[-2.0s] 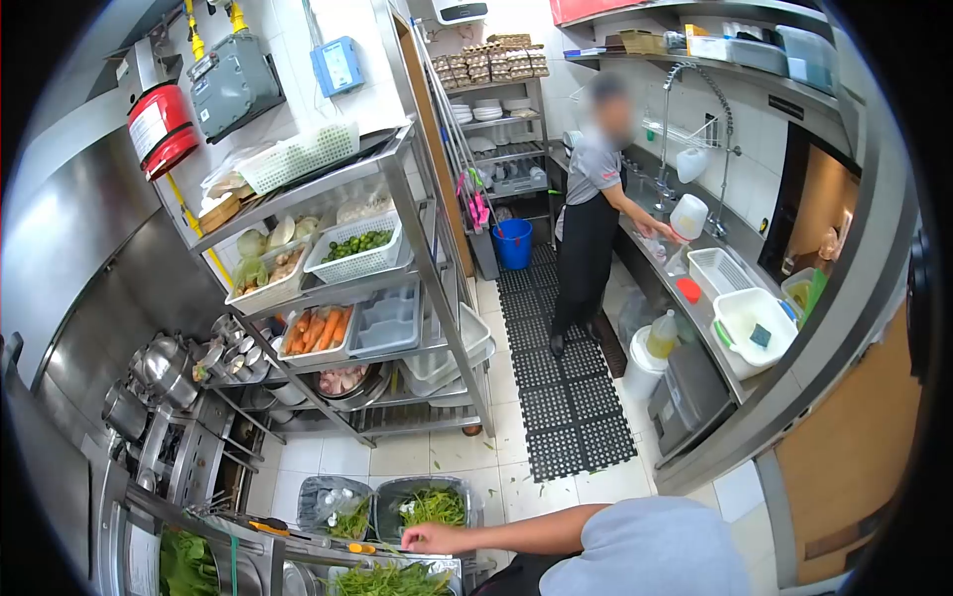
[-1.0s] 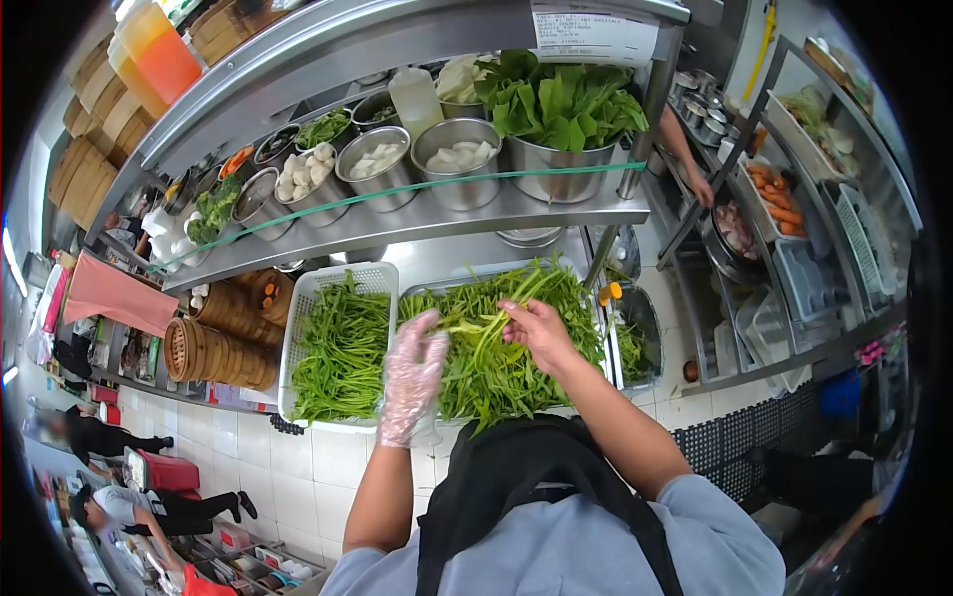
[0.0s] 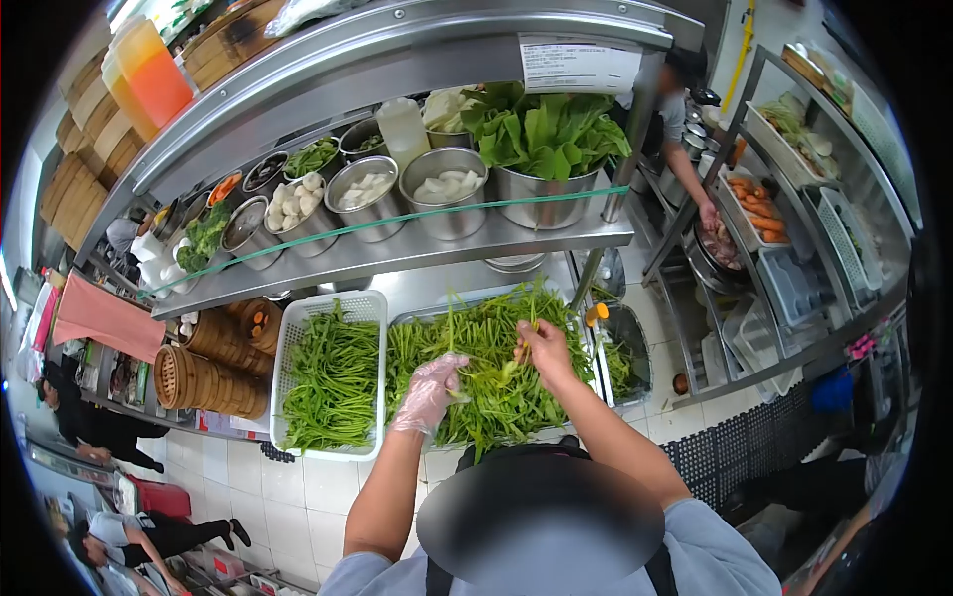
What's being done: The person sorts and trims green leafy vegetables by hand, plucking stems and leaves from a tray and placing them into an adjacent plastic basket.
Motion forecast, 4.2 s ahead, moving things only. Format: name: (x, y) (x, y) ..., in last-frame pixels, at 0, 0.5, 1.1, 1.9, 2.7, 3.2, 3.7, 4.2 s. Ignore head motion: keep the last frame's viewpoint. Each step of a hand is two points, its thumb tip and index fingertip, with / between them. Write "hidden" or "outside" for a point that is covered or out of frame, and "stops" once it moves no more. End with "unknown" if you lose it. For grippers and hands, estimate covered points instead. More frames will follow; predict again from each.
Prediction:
bunch of leafy green stems: (527, 337) (507, 343) (666, 299) hidden hidden hidden hidden hidden
left hand: (457, 357)/(468, 365) (483, 372)/(493, 379) (494, 368)/(493, 365) (512, 368)/(506, 360) (435, 360)/(426, 357) (426, 377)/(408, 359) (479, 373)/(469, 382) (464, 362)/(450, 356)
right hand: (519, 323)/(517, 330) (506, 343)/(490, 332) (671, 281)/(658, 287) (534, 353)/(562, 333) (521, 358)/(531, 342) (503, 374)/(518, 343) (509, 353)/(519, 338) (493, 306)/(487, 312)

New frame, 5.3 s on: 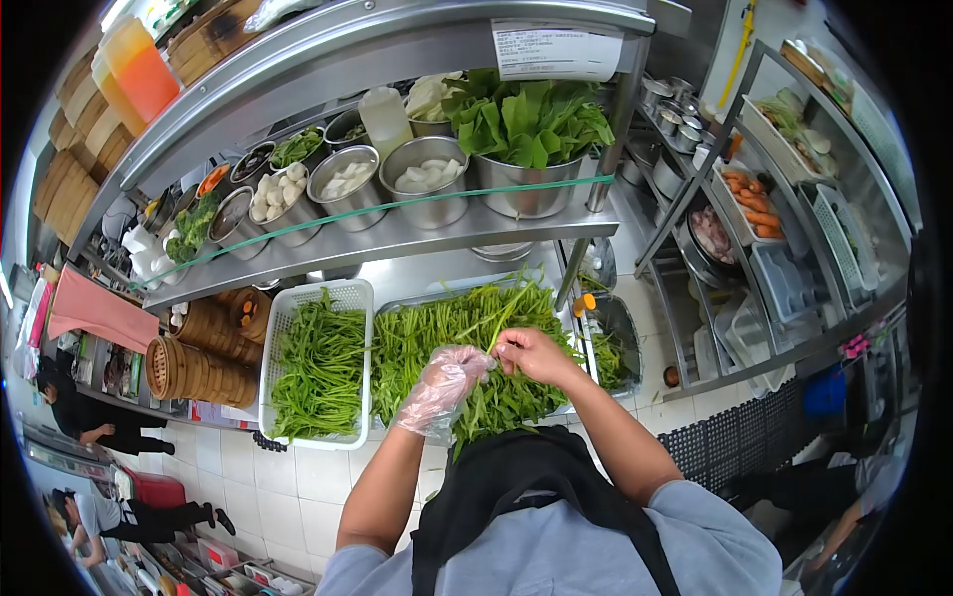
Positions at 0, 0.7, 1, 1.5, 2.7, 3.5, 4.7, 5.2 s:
leafy green stem: (490, 350) (527, 346) (532, 333) hidden hidden hidden hidden hidden
leafy green stem: hidden hidden hidden hidden (493, 333) (493, 350) (464, 345) hidden
left hand: (486, 364)/(488, 374) (512, 368)/(516, 378) (526, 338)/(527, 353) (479, 334)/(467, 336) (493, 342)/(491, 346) (493, 359)/(494, 362) (451, 311)/(460, 320) (509, 356)/(481, 358)
right hand: (496, 348)/(496, 358) (545, 331)/(530, 316) (532, 334)/(526, 329) (622, 288)/(626, 278) (496, 319)/(495, 325) (518, 306)/(510, 302) (492, 361)/(498, 366) (603, 301)/(606, 294)

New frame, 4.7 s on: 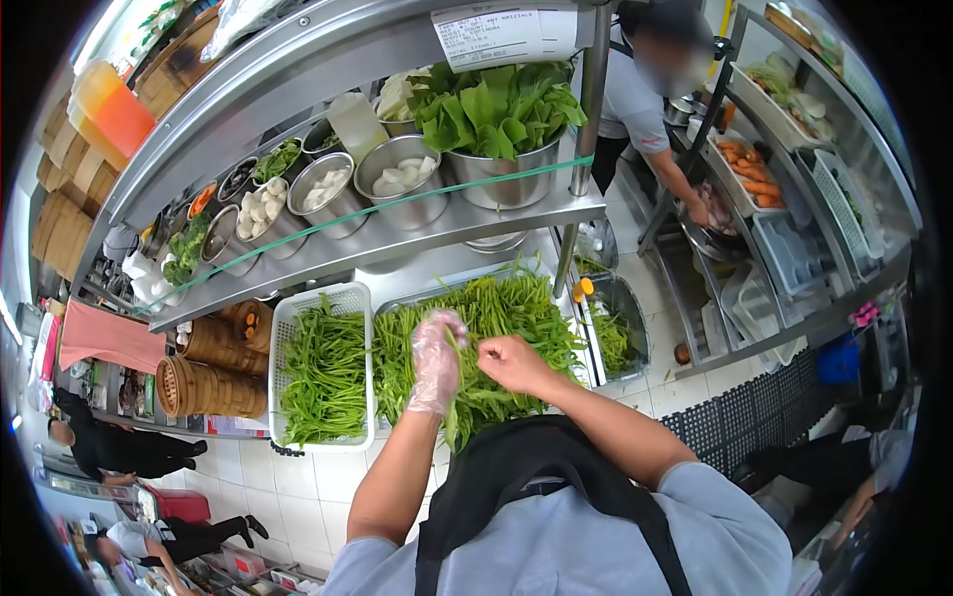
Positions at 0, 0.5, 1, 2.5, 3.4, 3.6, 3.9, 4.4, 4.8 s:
leafy green stem: hidden hidden hidden (479, 332) (469, 350) (473, 342) (442, 342) hidden hidden
left hand: (440, 309)/(450, 317) (506, 349)/(480, 351) (465, 360)/(457, 364) (486, 344)/(484, 346) (470, 368)/(463, 374) (481, 351)/(480, 359) (453, 321)/(455, 327) (486, 355)/(471, 363) (469, 363)/(457, 364)
right hand: (486, 357)/(493, 360) (599, 285)/(602, 278) (503, 337)/(508, 332) (489, 325)/(488, 326) (501, 295)/(501, 305) (484, 313)/(485, 319) (505, 307)/(507, 312) (595, 294)/(605, 272) (478, 333)/(478, 334)

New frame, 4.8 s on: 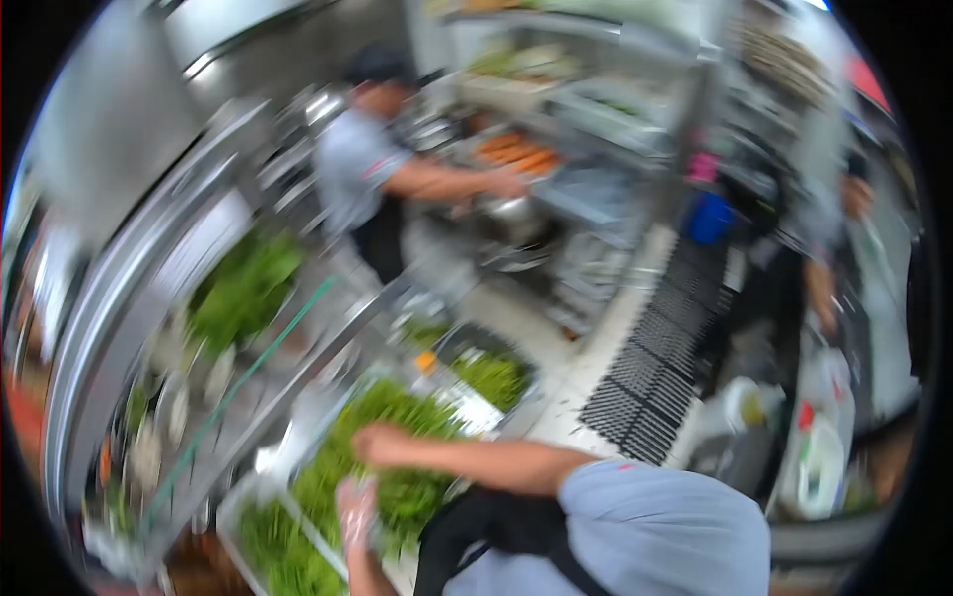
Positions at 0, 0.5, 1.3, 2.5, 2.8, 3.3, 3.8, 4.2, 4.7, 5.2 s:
long leafy green stem: hidden (343, 426) (348, 440) (338, 443) (343, 450) (340, 466) (348, 474) (347, 475) (363, 476) (347, 459)
left hand: (372, 482)/(366, 488) (323, 464)/(335, 474) (341, 485)/(345, 469) (325, 457)/(329, 455) (346, 469)/(346, 474) (341, 471)/(338, 478) (338, 463)/(343, 459) (339, 468)/(346, 467) (363, 482)/(368, 487) (356, 465)/(363, 471)
right hand: (360, 456)/(362, 456) (340, 433)/(351, 431) (342, 446)/(350, 450) (337, 434)/(339, 441) (349, 451)/(350, 453) (355, 472)/(349, 473) (356, 479)/(352, 479) (357, 478)/(364, 483) (357, 439)/(360, 445) (351, 447)/(348, 449)

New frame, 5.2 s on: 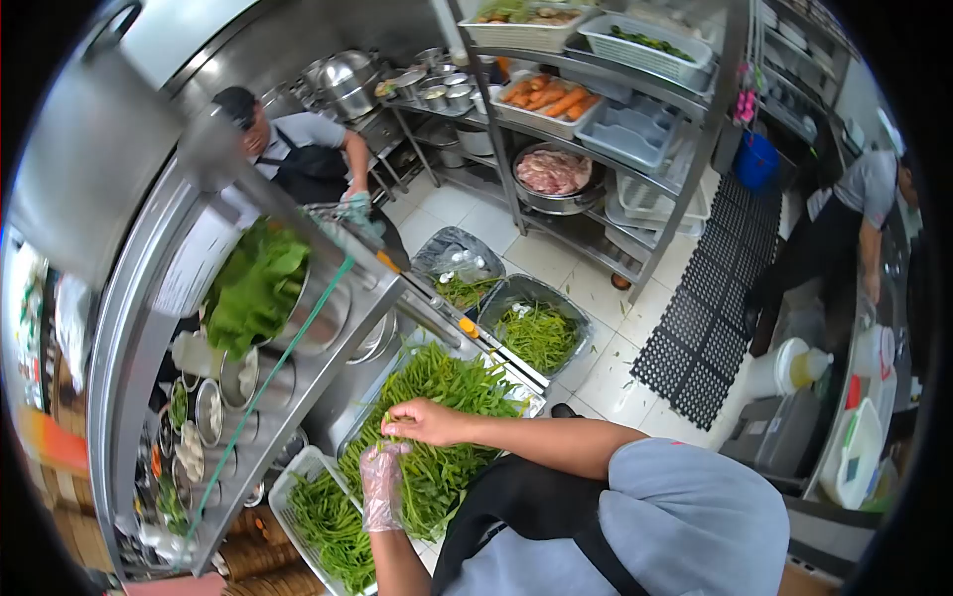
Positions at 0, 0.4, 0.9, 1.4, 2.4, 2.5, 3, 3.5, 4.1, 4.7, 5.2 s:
left hand: (394, 449)/(401, 454) (358, 423)/(362, 427) (416, 431)/(405, 440) (414, 441)/(404, 441) (391, 455)/(386, 449) (390, 451)/(386, 449) (396, 449)/(388, 443) (391, 449)/(395, 454) (389, 428)/(388, 437) (361, 435)/(357, 427) (391, 408)/(389, 411)
right hand: (388, 431)/(386, 432) (453, 322)/(454, 327) (510, 314)/(510, 292) (423, 394)/(433, 393) (386, 415)/(393, 410) (387, 408)/(396, 405) (370, 431)/(367, 420) (388, 442)/(387, 433) (389, 393)/(393, 399) (379, 381)/(386, 380) (373, 387)/(379, 384)

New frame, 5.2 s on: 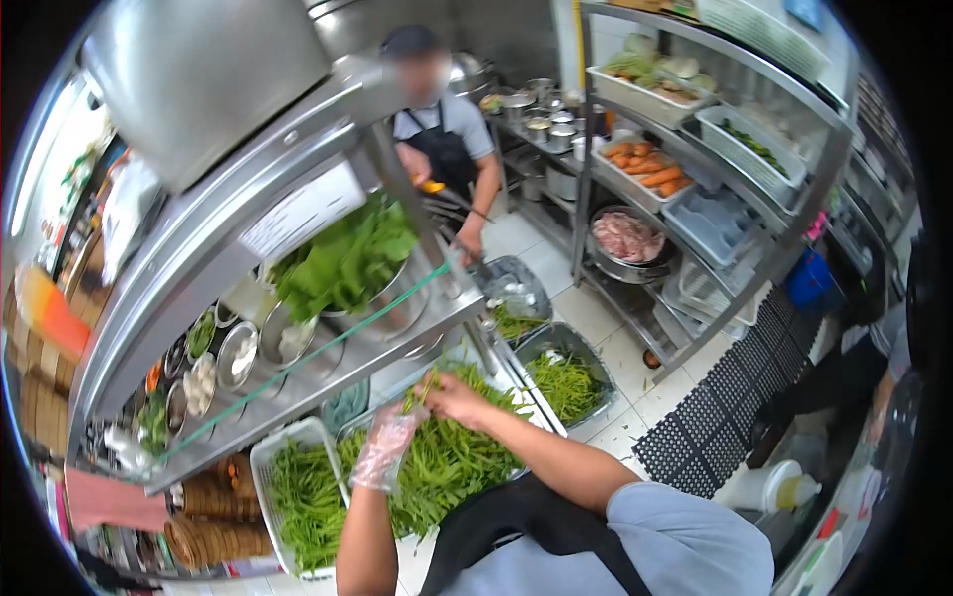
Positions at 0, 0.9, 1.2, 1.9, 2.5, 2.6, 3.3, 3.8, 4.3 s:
bunch of leafy green stems: (417, 399) (447, 416) (397, 423) (444, 409) (428, 426) (427, 428) (407, 437) (405, 421) hidden
left hand: (423, 415)/(419, 416) (445, 432)/(445, 434) (409, 422)/(407, 421) (445, 428)/(441, 435) (435, 435)/(434, 441) (433, 437)/(432, 445) (408, 446)/(398, 457) (412, 419)/(412, 426) (448, 434)/(432, 438)
right hand: (414, 389)/(419, 388) (445, 365)/(447, 371) (462, 347)/(464, 353) (462, 357)/(458, 352) (436, 397)/(428, 405) (429, 401)/(426, 421) (436, 379)/(456, 399) (414, 406)/(433, 423) (514, 381)/(523, 359)

